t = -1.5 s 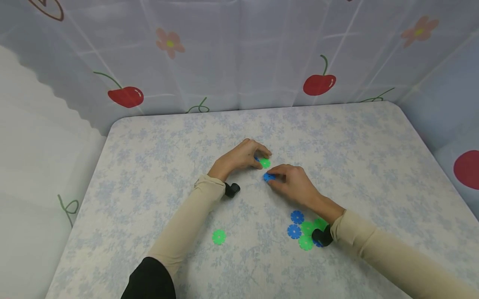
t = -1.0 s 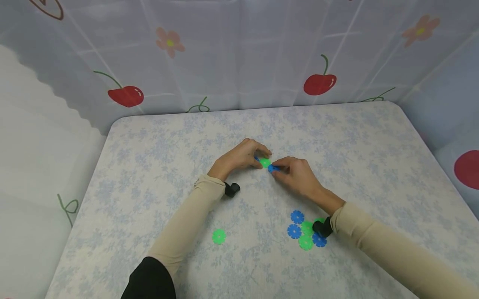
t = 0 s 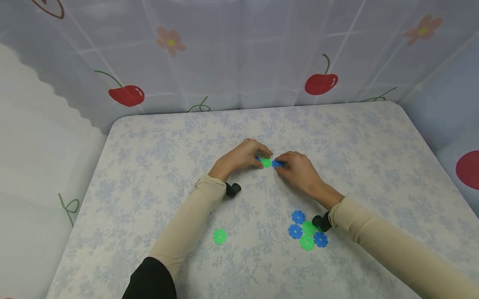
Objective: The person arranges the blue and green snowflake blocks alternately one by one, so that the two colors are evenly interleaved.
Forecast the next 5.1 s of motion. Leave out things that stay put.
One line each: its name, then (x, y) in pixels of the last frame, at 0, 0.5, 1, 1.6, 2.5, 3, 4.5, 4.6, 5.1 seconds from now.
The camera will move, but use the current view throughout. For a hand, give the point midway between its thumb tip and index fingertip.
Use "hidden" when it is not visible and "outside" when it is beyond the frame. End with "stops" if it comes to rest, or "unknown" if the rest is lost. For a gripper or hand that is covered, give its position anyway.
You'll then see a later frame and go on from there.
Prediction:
green snowflake block: (220, 237) (220, 237) (220, 237) (220, 237) (220, 237) (220, 237) (219, 243) (220, 243) (232, 236)
left hand: (271, 162) (270, 162) (271, 162) (271, 162) (270, 162) (272, 163) (281, 162) stops
right hand: (278, 164) (278, 165) (278, 165) (277, 164) (260, 200) (230, 230) (218, 245) (219, 245) (231, 237)

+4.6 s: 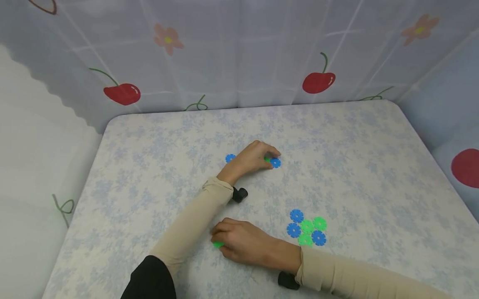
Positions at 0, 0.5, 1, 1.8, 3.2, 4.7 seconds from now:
green snowflake block: (219, 243) (231, 236) (247, 219) (270, 195) (287, 167) (287, 164)
right hand: (218, 245) (230, 237) (247, 222) (268, 196) (287, 168) (285, 163)

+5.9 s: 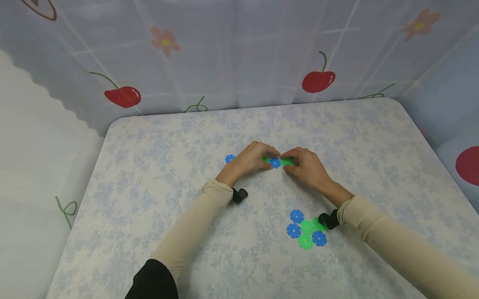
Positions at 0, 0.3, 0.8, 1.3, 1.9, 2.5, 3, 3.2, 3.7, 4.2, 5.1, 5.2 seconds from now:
blue snowflake block: (293, 231) (293, 231) (293, 231) (293, 231) (293, 231) (293, 231) (289, 232) (289, 233) (287, 228) (285, 209) (293, 189) (293, 187)
left hand: (279, 162) (278, 162) (279, 162) (278, 162) (279, 161) (291, 162) stops
right hand: (285, 162) (284, 162) (285, 163) (289, 176) (292, 221) (292, 234) (288, 235) (287, 235) (284, 230) (283, 209) (291, 190) (291, 188)

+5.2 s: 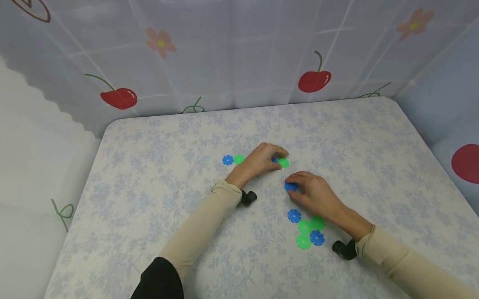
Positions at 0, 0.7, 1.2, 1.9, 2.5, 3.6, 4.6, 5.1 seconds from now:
blue snowflake block: (290, 187) (295, 173) (296, 166) stops
right hand: (289, 187) (294, 173) (295, 166) (293, 162) (293, 163) (310, 199) (318, 226) (324, 230)

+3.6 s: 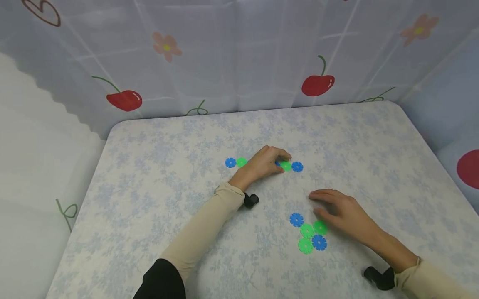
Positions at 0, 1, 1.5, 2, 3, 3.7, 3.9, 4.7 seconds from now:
green snowflake block: (320, 228) (320, 228) (328, 232) (337, 241) (329, 221) (315, 198) (315, 193) (313, 179)
left hand: (290, 164) (290, 164) (297, 164) (302, 166) stops
right hand: (313, 203) (321, 230) (327, 234) (336, 244) (329, 223) (316, 200) (315, 194) (314, 180)

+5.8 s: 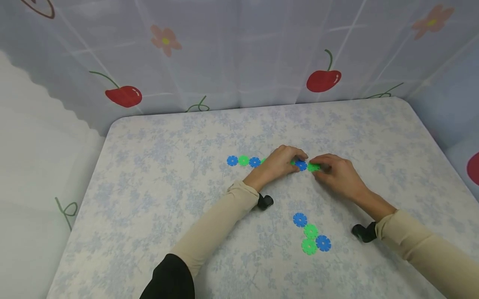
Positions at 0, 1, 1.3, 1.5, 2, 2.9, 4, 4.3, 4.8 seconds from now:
blue snowflake block: (323, 243) (323, 243) (323, 243) (323, 243) (323, 243) (326, 250) (328, 253) (328, 252) (331, 240)
right hand: (315, 167) (320, 172) (325, 194) (325, 204) (326, 231) (325, 254) (327, 254) (327, 253) (330, 242)

